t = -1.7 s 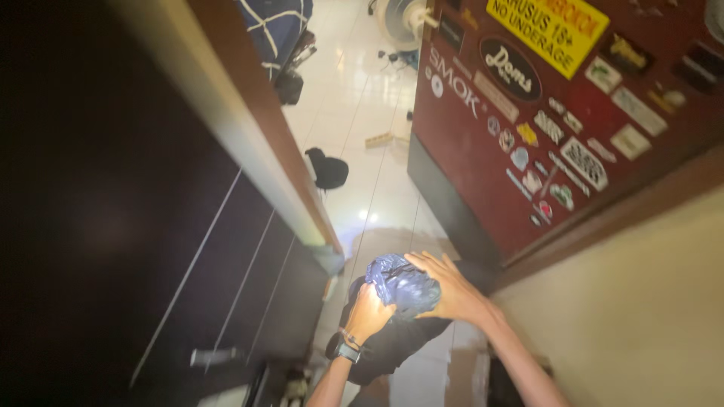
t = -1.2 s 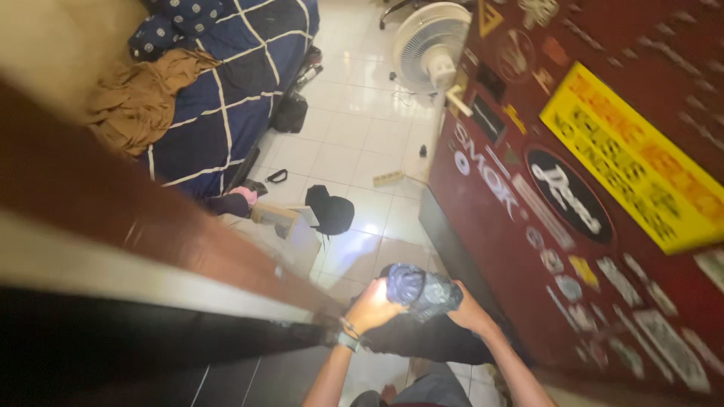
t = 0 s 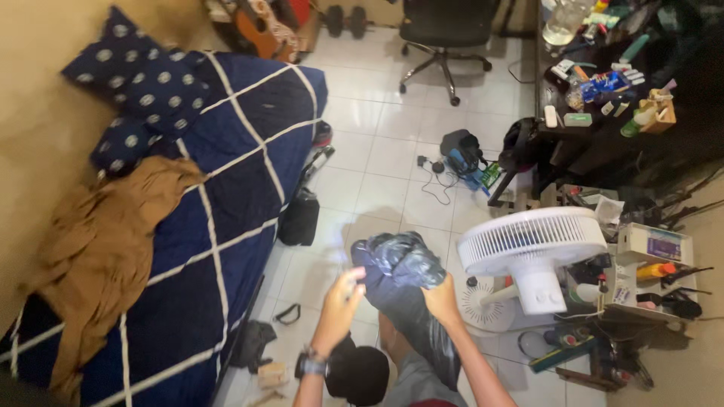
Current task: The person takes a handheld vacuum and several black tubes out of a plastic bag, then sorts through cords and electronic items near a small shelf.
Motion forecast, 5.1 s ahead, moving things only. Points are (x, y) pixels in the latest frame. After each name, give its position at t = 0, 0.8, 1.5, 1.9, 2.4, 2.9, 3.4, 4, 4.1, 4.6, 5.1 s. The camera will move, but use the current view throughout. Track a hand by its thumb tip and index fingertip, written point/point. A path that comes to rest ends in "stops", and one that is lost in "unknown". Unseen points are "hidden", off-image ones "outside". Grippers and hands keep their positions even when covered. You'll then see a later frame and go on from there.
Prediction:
black plastic bag: (407, 288) (448, 138) (471, 204) (470, 224) (463, 224) (465, 219) (465, 241) (457, 228) (456, 233) stops
left hand: (361, 288)/(361, 272) (433, 134)/(433, 142) (483, 188)/(482, 192) (482, 215)/(479, 216) (459, 219)/(474, 222) (487, 226)/(488, 226) (463, 229)/(488, 227) (460, 222)/(481, 224) (459, 233)/(479, 237) (483, 221)/(492, 220) (443, 217)/(449, 224)
right hand: (419, 280)/(420, 276) (453, 144)/(452, 142) (468, 229)/(478, 232) (474, 249)/(483, 251) (466, 242)/(471, 246) (470, 237)/(486, 238) (484, 269)/(483, 276) (455, 241)/(475, 249) (454, 249)/(475, 255) (467, 271)/(474, 276) (434, 258)/(450, 259)

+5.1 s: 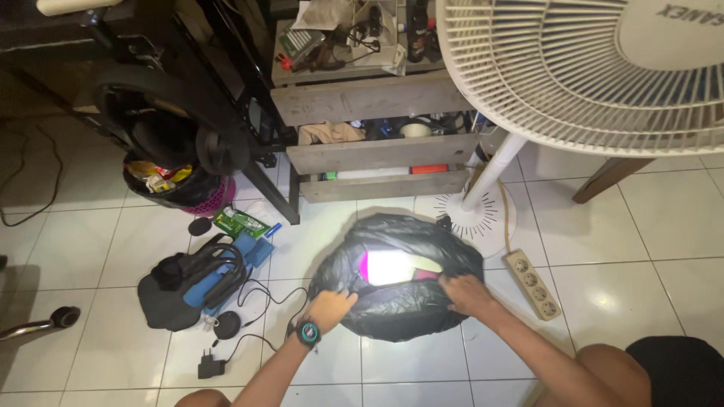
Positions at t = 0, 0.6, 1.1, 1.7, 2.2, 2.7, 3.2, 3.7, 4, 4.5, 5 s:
black plastic bag: (396, 283) (376, 237) (364, 213) (344, 245) (339, 317) (302, 338) (346, 311) stops
white and pink handheld vacuum: (396, 267) (396, 267) (390, 250) (367, 267) (311, 237) (393, 250) (409, 237) (375, 230) (314, 293) (296, 381) (301, 351)
black vacuum power cord: hidden hidden hidden hidden hidden hidden (382, 298) (279, 243) (220, 305) (244, 392) (250, 334)
left hand: (341, 312)/(356, 296) (349, 274)/(350, 227) (354, 279)/(357, 254) (328, 275)/(331, 249) (361, 265)/(363, 250) (358, 287)/(358, 291) (393, 305)/(390, 305) (280, 227)/(295, 227) (220, 290)/(235, 292) (245, 380)/(243, 387) (299, 367)/(269, 343)
right hand: (451, 315)/(439, 281) (415, 239)/(413, 223) (411, 253)/(410, 237) (411, 275)/(409, 264) (400, 227)/(400, 193) (478, 243)/(479, 207) (475, 243)/(480, 207) (435, 233)/(429, 202) (367, 283)/(357, 255) (316, 367)/(312, 351) (305, 347)/(315, 337)

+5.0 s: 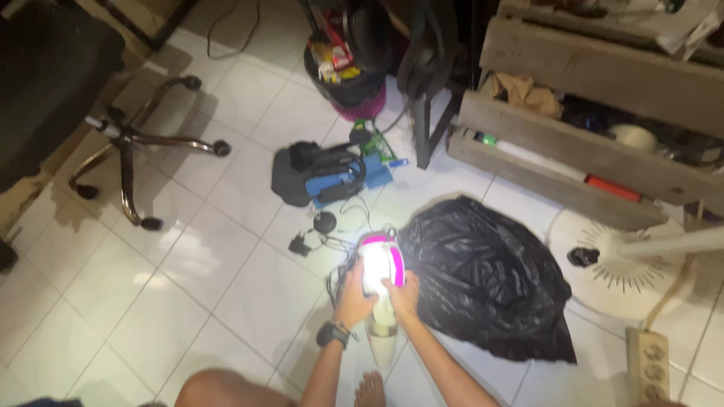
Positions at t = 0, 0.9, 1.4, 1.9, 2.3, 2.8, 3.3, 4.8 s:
black plastic bag: (486, 278) (494, 269) (495, 274) (471, 260) (489, 276) (482, 271) (490, 274) (497, 268)
white and pink handheld vacuum: (381, 285) (392, 247) (391, 244) stops
black vacuum power cord: (338, 285) (338, 285) (338, 285) (331, 241) (332, 240) (343, 246) (355, 256) (359, 240)
left hand: (374, 296)/(359, 262) (404, 245)/(386, 229) (398, 248)/(369, 223) (396, 197)/(409, 203) (410, 179)/(428, 185) (338, 162)/(353, 166) (357, 211)/(359, 210) (434, 237)/(458, 199)
right hand: (384, 282)/(396, 280) (438, 291)/(447, 266) (444, 232)/(449, 231) (419, 191)/(421, 186) (420, 291)/(426, 289) (439, 322)/(455, 284) (460, 316)/(466, 315) (513, 305)/(511, 295)

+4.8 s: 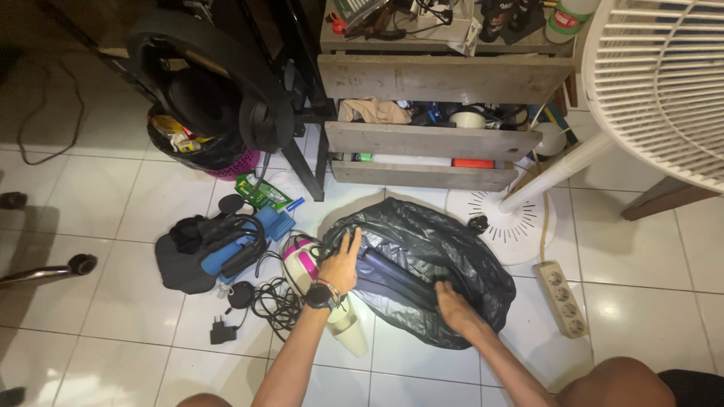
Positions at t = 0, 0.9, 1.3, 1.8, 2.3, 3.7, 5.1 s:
black plastic bag: (419, 271) (418, 292) (420, 316) (416, 311) (422, 303) (437, 310) (413, 324)
black extension tube: (402, 277) (444, 200) (452, 247) (407, 237) stops
black extension tube: (390, 291) (390, 291) (390, 291) (390, 291) (394, 306) (429, 291) (310, 259)
left hand: (352, 270)/(358, 226) (392, 367)/(394, 360) (400, 404)/(405, 395) (358, 294)/(369, 281) (359, 273)/(370, 251) (344, 294)/(364, 255) (320, 240)/(325, 231)
right hand: (446, 298)/(441, 289) (464, 237)/(467, 217) (461, 257)/(459, 242) (455, 244)/(445, 235) (422, 318)/(420, 308) (463, 333)/(470, 306) (394, 225)/(393, 217)

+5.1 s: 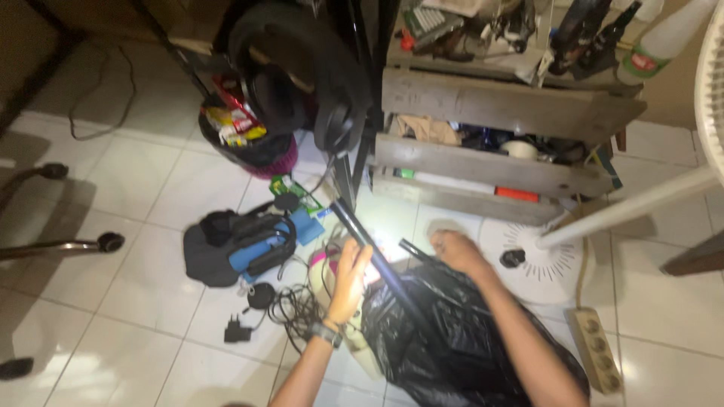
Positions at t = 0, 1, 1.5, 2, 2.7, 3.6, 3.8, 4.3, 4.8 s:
black plastic bag: (464, 339) (464, 339) (464, 339) (464, 339) (470, 361) (485, 343) (470, 347) (455, 342) (450, 340)
black extension tube: (436, 262) (457, 279) (463, 302) (491, 300) (526, 325) hidden hidden (521, 320) (521, 320)
black extension tube: (385, 269) (272, 246) (277, 252) (305, 231) (403, 256) (389, 244) stops
black T-shaped brush nozzle: hidden hidden hidden hidden hidden hidden hidden (439, 342) (430, 329)
left hand: (367, 250)/(372, 242) (223, 238)/(228, 226) (229, 236)/(254, 235) (358, 246)/(361, 244) (394, 327)/(404, 303) (416, 334)/(424, 318) (423, 374)/(436, 356) (409, 358)/(400, 314) (408, 305)/(401, 304)
right hand: (434, 246)/(433, 238) (413, 284)/(411, 258) (417, 299)/(417, 281) (441, 292)/(444, 278) (485, 311)/(487, 299) (462, 313)/(465, 306) (459, 353)/(451, 352) (448, 363)/(451, 347) (427, 326)/(428, 320)

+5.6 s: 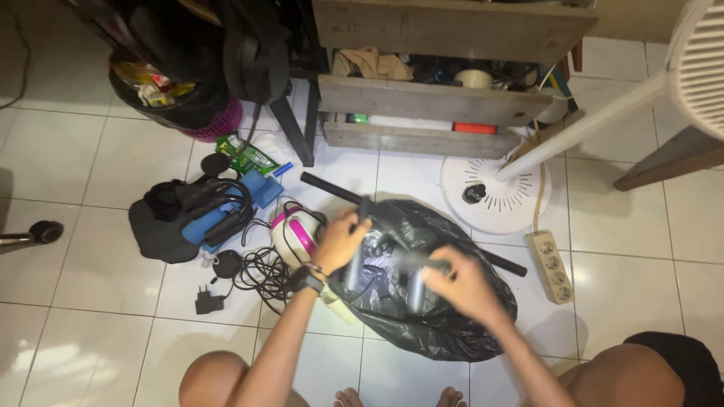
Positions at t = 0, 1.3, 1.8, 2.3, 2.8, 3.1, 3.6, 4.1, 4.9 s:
black crevice nozzle: (358, 243) (376, 190) (386, 191) stops
black T-shaped brush nozzle: (419, 275) (419, 198) (425, 197) stops
left hand: (370, 222)/(362, 227) (378, 181)/(369, 191) (399, 226)/(389, 232) (352, 235)/(358, 217) (348, 257)/(368, 247) (351, 257)/(371, 226) (350, 257)/(371, 228) (354, 233)/(348, 204) (399, 297)/(398, 293)
right hand: (423, 277)/(429, 262) (420, 200)/(433, 189) (444, 229)/(447, 222) (474, 250)/(475, 236) (380, 312)/(376, 280) (378, 322)/(366, 285) (377, 274)/(374, 247) (457, 341)/(499, 281) (457, 262)/(477, 236)

